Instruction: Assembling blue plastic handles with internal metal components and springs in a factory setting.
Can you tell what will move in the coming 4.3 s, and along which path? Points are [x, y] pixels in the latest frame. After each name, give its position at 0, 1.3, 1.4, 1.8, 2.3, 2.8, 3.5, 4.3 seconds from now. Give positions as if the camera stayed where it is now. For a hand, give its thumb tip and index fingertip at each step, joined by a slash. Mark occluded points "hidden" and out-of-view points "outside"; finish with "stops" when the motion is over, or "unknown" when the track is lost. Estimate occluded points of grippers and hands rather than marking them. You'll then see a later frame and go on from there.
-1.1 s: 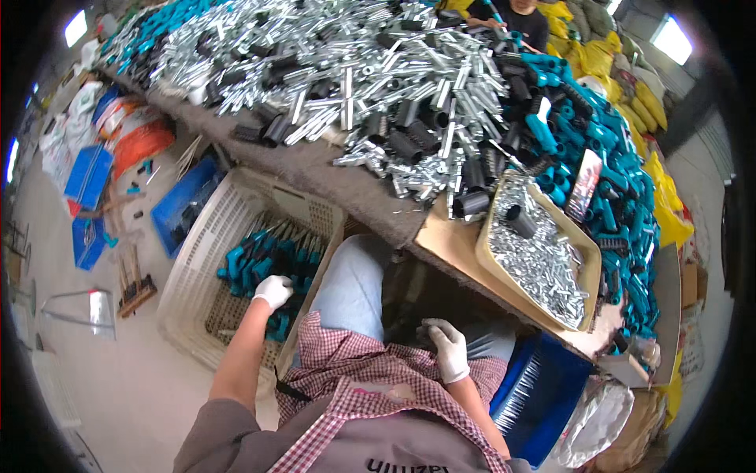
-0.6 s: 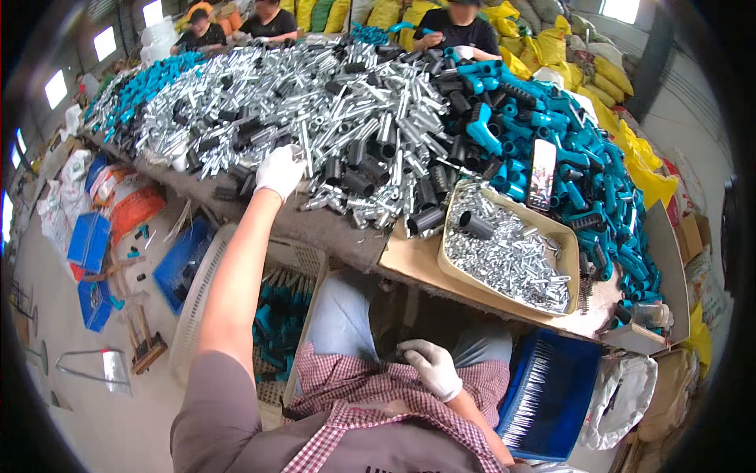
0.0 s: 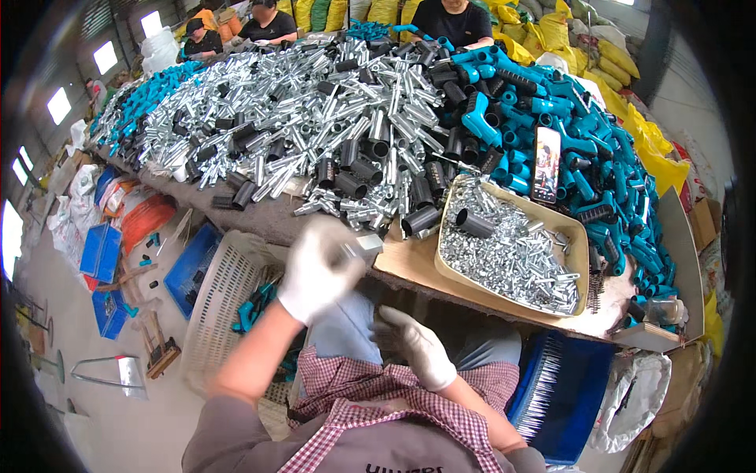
silver metal tube: [364, 247] [388, 324] [383, 323] [395, 352] [381, 328] [375, 336] [409, 331] [418, 385]
narrow silver metal insert: hidden [255, 175] [313, 255] [386, 336] hidden hidden hidden hidden
small silver metal fitting: hidden hidden hidden hidden hidden [504, 185] [450, 356] hidden
left hand: [354, 260]/[351, 242] [277, 188]/[270, 175] [309, 254]/[312, 235] [400, 381]/[401, 336] [379, 334]/[361, 294] [358, 338]/[349, 292] [398, 322]/[381, 278] [416, 402]/[424, 383]
right hand: [407, 328]/[383, 314] [381, 341]/[385, 318] [375, 339]/[380, 317] [399, 356]/[381, 355] [491, 280]/[490, 268] [507, 203]/[500, 195] [460, 364]/[453, 354] [449, 388]/[449, 372]

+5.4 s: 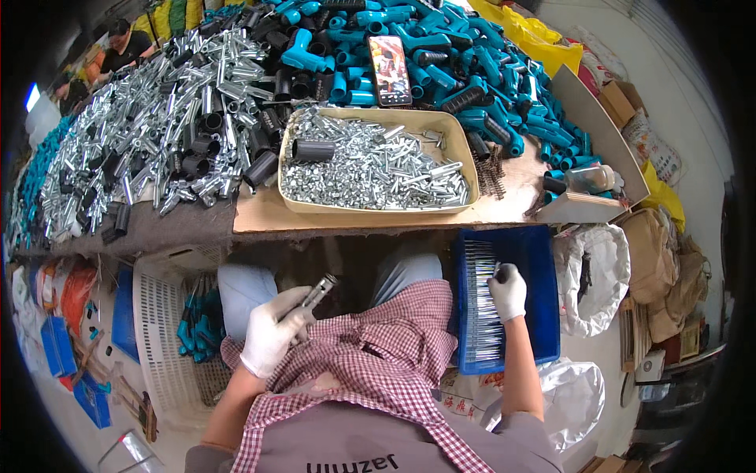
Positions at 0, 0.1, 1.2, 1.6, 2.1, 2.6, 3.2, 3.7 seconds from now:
silver metal tube: [312, 298] [307, 296] [282, 295] [286, 318] [304, 327] [310, 320] [291, 314] [298, 309]
thin metal rod: hidden [466, 275] [323, 310] [355, 293] [348, 306] hidden hidden hidden
left hand: [306, 317]/[308, 292] [311, 316]/[308, 288] [287, 324]/[272, 286] [285, 337]/[280, 310] [308, 347]/[305, 319] [313, 335]/[308, 310] [289, 329]/[287, 311] [298, 327]/[296, 309]
right hand: [494, 278]/[499, 270] [481, 266]/[483, 259] [335, 309]/[332, 304] [375, 290]/[373, 281] [338, 317]/[341, 303] [339, 294]/[313, 293] [500, 145]/[498, 138] [492, 136]/[501, 125]

